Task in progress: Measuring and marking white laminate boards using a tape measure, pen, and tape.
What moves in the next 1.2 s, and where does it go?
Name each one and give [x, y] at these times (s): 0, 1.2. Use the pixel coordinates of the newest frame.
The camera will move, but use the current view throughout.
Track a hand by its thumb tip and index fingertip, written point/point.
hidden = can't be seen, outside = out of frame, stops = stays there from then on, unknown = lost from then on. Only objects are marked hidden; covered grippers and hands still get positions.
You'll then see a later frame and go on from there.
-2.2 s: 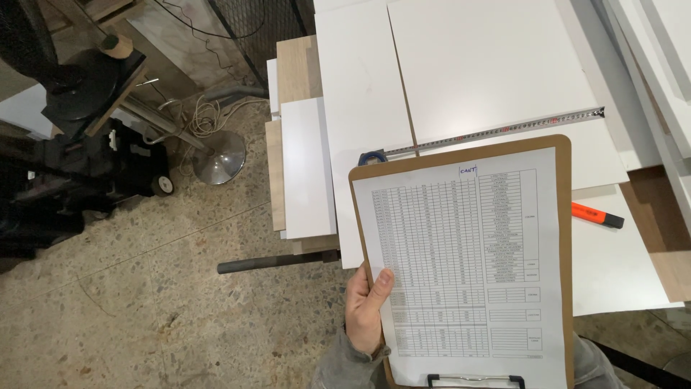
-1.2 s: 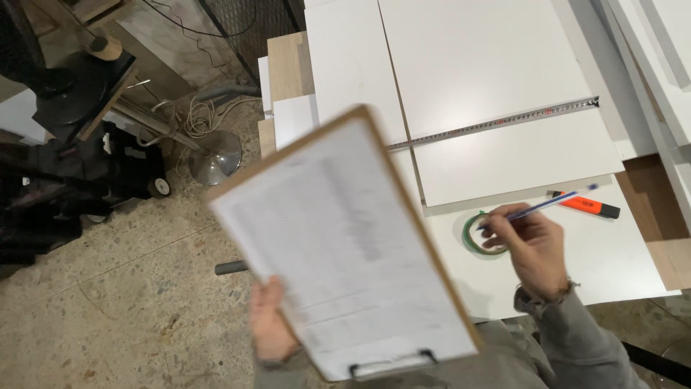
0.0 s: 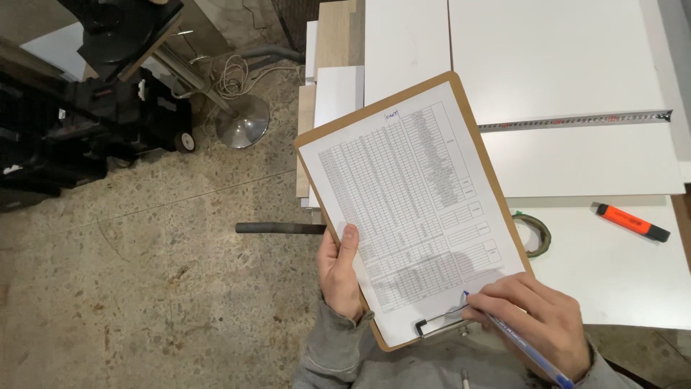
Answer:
wooden clipboard with printed sheet: [412, 213] [368, 230]
blue ballpoint pen: [520, 341] [487, 263]
left hand: [348, 231]/[357, 212] [319, 236]/[318, 221]
right hand: [469, 319]/[475, 299] [490, 281]/[511, 283]

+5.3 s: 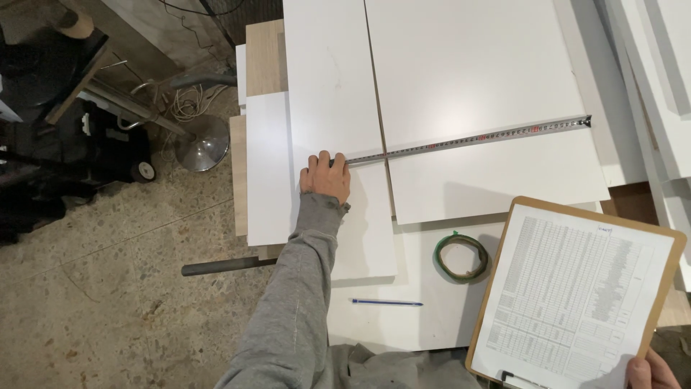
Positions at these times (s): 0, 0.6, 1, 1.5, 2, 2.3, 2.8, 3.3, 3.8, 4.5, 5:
wooden clipboard with printed sheet: [572, 303] [427, 271] [373, 299] [363, 305] [369, 307] [389, 323] [400, 326] [399, 330] [416, 337] [418, 341] [417, 332]
blue ballpoint pen: [387, 303] hidden hidden hidden [542, 289] [615, 333] [529, 299] [522, 307] [471, 330] [476, 324] [518, 331]
blue tape measure: [327, 168] [309, 206] stops
left hand: [342, 170]/[337, 164] [358, 285]/[368, 253] [298, 320]/[313, 289] [286, 328]/[303, 297] [286, 335]/[304, 300] [302, 340]/[322, 312] [309, 350]/[328, 324] [310, 355]/[329, 326] [320, 354]/[339, 334] stops
right hand: [652, 354]/[648, 347] [513, 309]/[506, 288] [491, 329]/[474, 318] [475, 351]/[461, 345] [543, 304]/[519, 324] [640, 286]/[628, 330] [519, 311]/[509, 291] [513, 331]/[501, 308] [452, 365]/[449, 339] [461, 361]/[458, 334] [522, 357]/[518, 329]

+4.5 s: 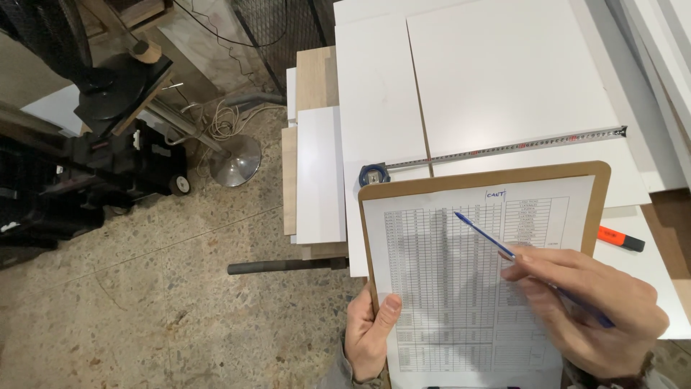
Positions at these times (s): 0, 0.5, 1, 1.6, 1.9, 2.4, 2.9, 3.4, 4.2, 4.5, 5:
blue ballpoint pen: [533, 269] [574, 274] [570, 275] [566, 272] [567, 274] [562, 273] [567, 268] [619, 287] [611, 289] [605, 290] outside
left hand: [392, 297]/[405, 283] [390, 297]/[403, 284] [390, 298]/[403, 280] [390, 298]/[403, 280] [390, 298]/[403, 283] [391, 297]/[404, 280] [397, 294]/[407, 278] [402, 296]/[415, 282] [404, 299]/[412, 280] [403, 300]/[415, 281] [404, 290]/[413, 274]
right hand: [530, 280]/[527, 253] [585, 278]/[579, 255] [581, 277]/[576, 255] [576, 277]/[572, 254] [577, 280]/[571, 255] [569, 282]/[562, 256] [573, 280]/[568, 255] [589, 262]/[584, 239] [553, 258]/[564, 240] [547, 256]/[560, 241] [657, 271]/[657, 250]

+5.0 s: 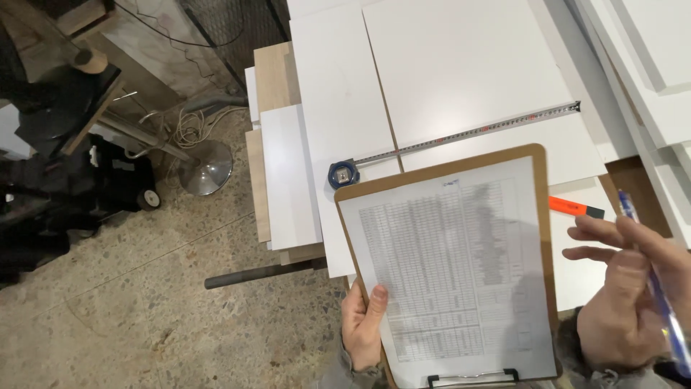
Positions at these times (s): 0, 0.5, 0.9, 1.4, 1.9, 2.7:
wooden clipboard with printed sheet: [451, 272] [556, 297] [501, 274] [500, 266] stops
blue ballpoint pen: [654, 283] [658, 342] [576, 293] [624, 276] [587, 220] [593, 153]
left hand: [381, 287]/[390, 269] [490, 288]/[485, 282] [455, 284]/[443, 272] [366, 177]/[361, 151] [356, 175]/[366, 151] [354, 172]/[363, 154]
right hand: [618, 249]/[618, 226] [623, 309]/[627, 310] [558, 283]/[575, 264] [596, 270]/[608, 249] [570, 214]/[573, 197] [569, 155]/[587, 148]

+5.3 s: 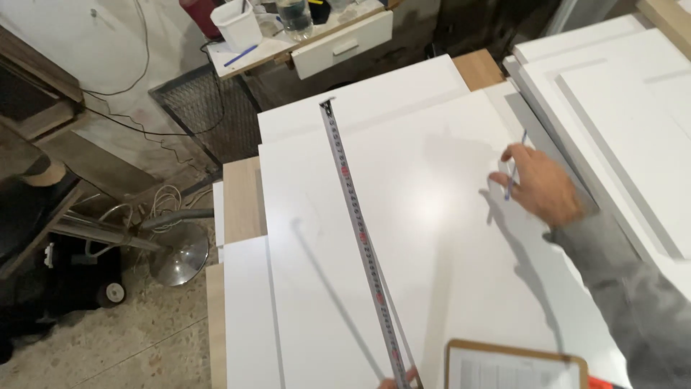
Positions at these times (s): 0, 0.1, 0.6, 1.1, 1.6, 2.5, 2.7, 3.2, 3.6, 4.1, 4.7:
wooden clipboard with printed sheet: [516, 371] [516, 371] [516, 371] outside outside outside outside outside outside outside outside
blue ballpoint pen: [515, 165] [555, 255] outside outside outside outside outside outside outside outside outside
right hand: [491, 183]/[508, 167] [526, 263]/[544, 242] outside outside outside outside outside outside outside outside outside

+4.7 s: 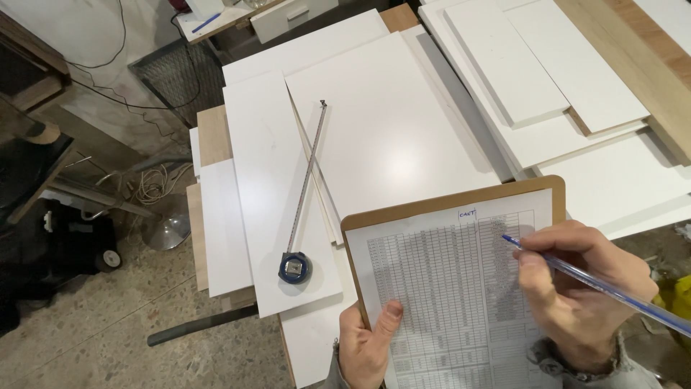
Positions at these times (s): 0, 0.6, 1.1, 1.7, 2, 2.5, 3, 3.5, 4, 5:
wooden clipboard with printed sheet: [458, 298] [461, 299] [461, 299] [460, 299] [457, 299] [340, 283] [335, 295] [352, 292] [409, 269] [429, 249]
blue ballpoint pen: [597, 282] [584, 292] [582, 291] [579, 289] [582, 292] [428, 280] [335, 295] [369, 285] [441, 262] [491, 241]
green tape roll: hidden hidden hidden hidden hidden [396, 261] [396, 261] [460, 270] [492, 246] [454, 235]
left hand: [394, 304]/[404, 310] [397, 304]/[404, 307] [397, 305]/[402, 311] [397, 306]/[403, 307] [395, 305]/[401, 304] [297, 279]/[303, 270] [301, 294]/[299, 289] [324, 290]/[322, 280] [386, 268]/[379, 260] [476, 263]/[470, 247]
right hand: [525, 244]/[536, 232] [496, 251]/[508, 237] [494, 249]/[505, 236] [491, 249]/[503, 236] [497, 248]/[507, 236] [423, 304]/[430, 307] [346, 301]/[360, 297] [452, 296]/[454, 284] [495, 268]/[495, 255] [496, 253]/[486, 225]

